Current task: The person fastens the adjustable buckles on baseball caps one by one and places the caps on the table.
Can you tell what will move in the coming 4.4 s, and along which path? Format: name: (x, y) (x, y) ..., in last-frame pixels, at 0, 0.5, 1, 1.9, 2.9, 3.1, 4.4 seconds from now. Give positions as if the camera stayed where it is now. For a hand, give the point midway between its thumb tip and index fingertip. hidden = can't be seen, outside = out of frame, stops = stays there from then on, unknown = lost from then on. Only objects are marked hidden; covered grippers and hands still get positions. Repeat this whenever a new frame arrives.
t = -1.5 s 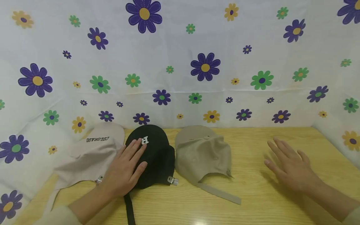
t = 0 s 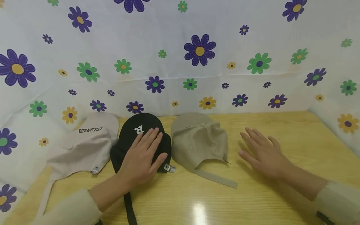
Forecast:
left hand: (160, 141) (168, 142) (174, 148) (176, 149) (189, 163) (192, 165) (195, 182)
right hand: (231, 140) (218, 140) (211, 145) (215, 145) (220, 159) (220, 160) (218, 156)

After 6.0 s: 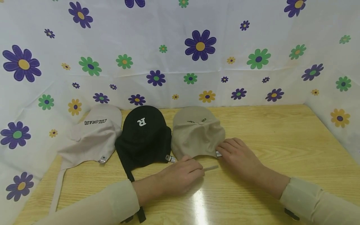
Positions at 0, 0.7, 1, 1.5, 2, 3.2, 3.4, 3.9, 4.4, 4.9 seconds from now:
left hand: (195, 172) (188, 163) (187, 163) (192, 166) (191, 166) (192, 164) stops
right hand: (212, 149) (208, 154) (207, 154) (207, 155) (207, 155) (206, 158) (208, 157) (208, 156) (205, 157) (204, 159)

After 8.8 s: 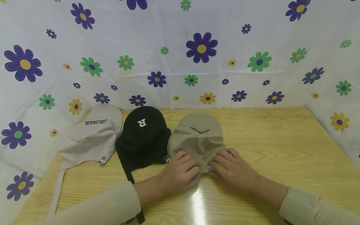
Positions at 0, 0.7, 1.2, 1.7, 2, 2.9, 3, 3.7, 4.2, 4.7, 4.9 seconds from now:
left hand: (192, 167) (191, 165) (192, 166) (192, 166) (193, 167) (193, 168) (193, 167) (194, 169) (195, 171) (199, 166) (201, 167)

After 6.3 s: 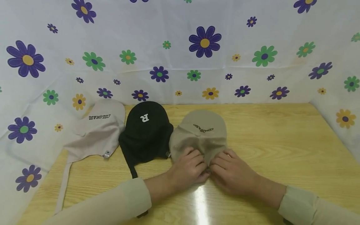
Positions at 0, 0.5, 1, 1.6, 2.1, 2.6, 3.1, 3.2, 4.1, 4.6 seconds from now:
right hand: (203, 168) (204, 165) (204, 167) (204, 167) (205, 168) (206, 167) (207, 167) (208, 167) (211, 167) (207, 167)

